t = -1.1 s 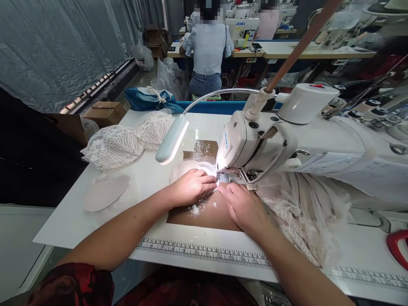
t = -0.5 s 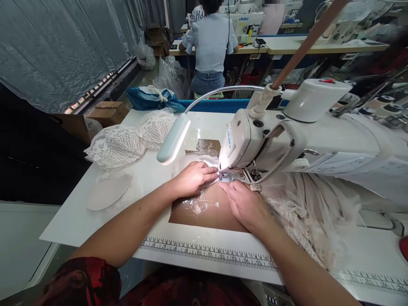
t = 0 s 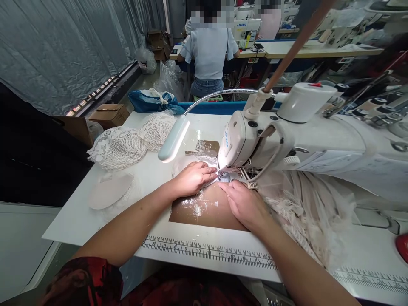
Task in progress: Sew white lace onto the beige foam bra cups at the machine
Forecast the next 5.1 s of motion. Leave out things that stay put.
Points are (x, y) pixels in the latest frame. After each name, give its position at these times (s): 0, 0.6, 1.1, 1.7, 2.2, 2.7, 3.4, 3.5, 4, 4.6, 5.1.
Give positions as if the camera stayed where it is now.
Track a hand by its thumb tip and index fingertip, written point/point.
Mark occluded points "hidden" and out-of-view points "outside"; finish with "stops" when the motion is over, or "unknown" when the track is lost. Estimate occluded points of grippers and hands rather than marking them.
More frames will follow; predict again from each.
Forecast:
beige foam bra cup with white lace: (196, 167) (199, 173) (202, 196) (202, 196) (203, 197) (203, 193) (202, 180) (202, 178) (200, 174) stops
left hand: (209, 181)/(218, 176) (209, 182)/(210, 177) (214, 195)/(205, 194) (212, 195)/(212, 191) (213, 198)/(217, 187) (214, 192)/(218, 184) (214, 190)/(220, 184) (215, 189)/(220, 182) (213, 191)/(218, 184) (214, 195)/(219, 188) (215, 194)/(218, 188)

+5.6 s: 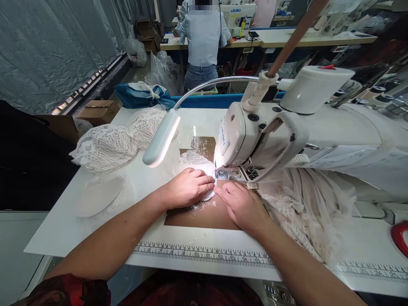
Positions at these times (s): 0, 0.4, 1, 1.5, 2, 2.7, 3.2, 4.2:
left hand: (210, 195)/(215, 188) (210, 194)/(214, 189) (211, 195)/(208, 192) (208, 191)/(204, 194) (209, 191)/(207, 192) (210, 194)/(210, 192) (212, 197)/(212, 197) (210, 195)/(216, 185)
right hand: (229, 197)/(215, 190) (228, 196)/(215, 190) (227, 197)/(215, 192) (226, 203)/(213, 199) (225, 200)/(215, 197) (229, 197)/(216, 193) (227, 196)/(216, 190) (230, 190)/(219, 179)

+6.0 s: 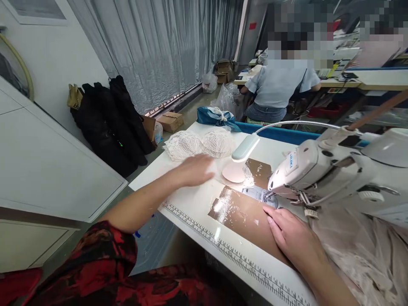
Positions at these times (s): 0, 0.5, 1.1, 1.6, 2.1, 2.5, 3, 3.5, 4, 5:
beige foam bra cup with white lace: (191, 176) (215, 226) (250, 222) (246, 222) (241, 214) (239, 211) (238, 211) (240, 206) (241, 204) (245, 194)
left hand: (212, 175)/(212, 165) (218, 211)/(216, 206) (257, 204)/(253, 206) (258, 216)/(263, 203) (253, 207)/(263, 198) (258, 221)/(264, 209) (257, 216)/(262, 208) (258, 209)/(268, 205) (258, 206)/(268, 204) (255, 198)/(264, 196)
right hand: (271, 217)/(263, 208) (273, 216)/(265, 207) (268, 222)/(268, 233) (270, 217)/(265, 209) (273, 214)/(266, 206) (281, 217)/(267, 206) (279, 220)/(263, 211) (278, 217)/(263, 207) (278, 218)/(265, 205) (275, 214)/(263, 204)

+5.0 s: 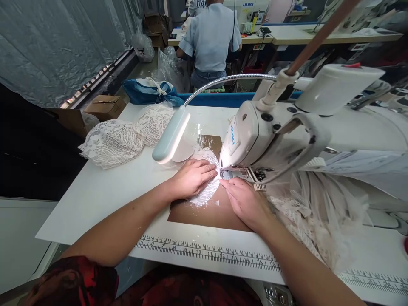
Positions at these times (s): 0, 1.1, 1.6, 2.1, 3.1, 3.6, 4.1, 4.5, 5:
left hand: (210, 180)/(218, 174) (214, 192)/(222, 181) (216, 191)/(221, 179) (216, 194)/(216, 185) (212, 188)/(208, 191) (213, 192)/(214, 192) (213, 196)/(217, 193) stops
right hand: (230, 189)/(220, 181) (232, 191)/(221, 180) (232, 191)/(222, 184) (231, 196)/(221, 193) (230, 193)/(222, 188) (224, 203)/(217, 196) (224, 205)/(216, 198) (230, 199)/(220, 193) (233, 198)/(222, 193)

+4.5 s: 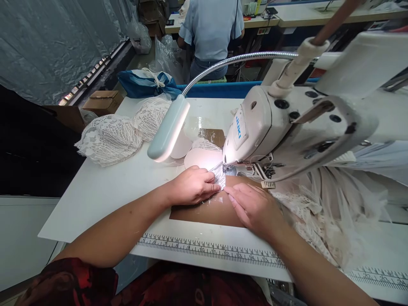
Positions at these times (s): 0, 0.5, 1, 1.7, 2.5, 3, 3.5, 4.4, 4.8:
beige foam bra cup with white lace: (205, 166) (204, 165) (205, 166) (203, 161) (200, 166) (202, 182) (200, 182) (200, 180) (198, 176)
left hand: (217, 193)/(219, 190) (217, 193)/(220, 190) (217, 193)/(223, 187) (216, 183)/(224, 176) (217, 187)/(214, 170) (219, 194)/(222, 182) (219, 200)/(223, 183) (221, 195)/(223, 183) (216, 187)/(223, 181)
right hand: (234, 196)/(223, 189) (236, 195)/(225, 189) (236, 194)/(224, 190) (236, 189)/(224, 181) (239, 188)/(225, 178) (239, 191)/(229, 188) (233, 196)/(228, 190) (231, 198)/(231, 202) (232, 195)/(228, 197)

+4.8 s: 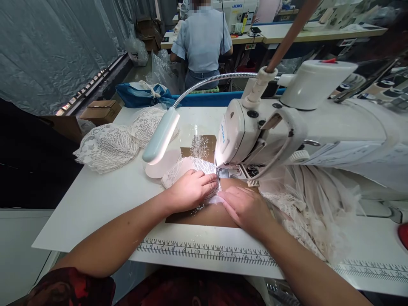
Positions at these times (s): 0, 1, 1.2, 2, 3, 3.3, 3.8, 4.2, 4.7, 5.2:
beige foam bra cup with white lace: (193, 179) (192, 171) (190, 167) (174, 166) (194, 222) (190, 221) (190, 223) (191, 225) (190, 229) (192, 233)
small metal thread snips: hidden hidden hidden hidden (247, 207) (223, 193) (217, 198) (216, 198) (212, 201) (211, 204)
left hand: (210, 190)/(216, 184) (207, 186)/(215, 179) (205, 180)/(213, 174) (196, 180)/(199, 181) (204, 202)/(205, 199) (204, 199)/(198, 203) (205, 199)/(205, 203) (206, 200)/(203, 207) (207, 206)/(194, 213) (206, 210)/(198, 213)
right hand: (224, 196)/(222, 198) (222, 193)/(219, 192) (219, 192)/(216, 185) (242, 204)/(239, 198) (240, 207)/(229, 195) (217, 198)/(210, 186) (215, 201)/(210, 195) (213, 202)/(208, 195) (212, 202)/(207, 202) (210, 207)/(205, 202)

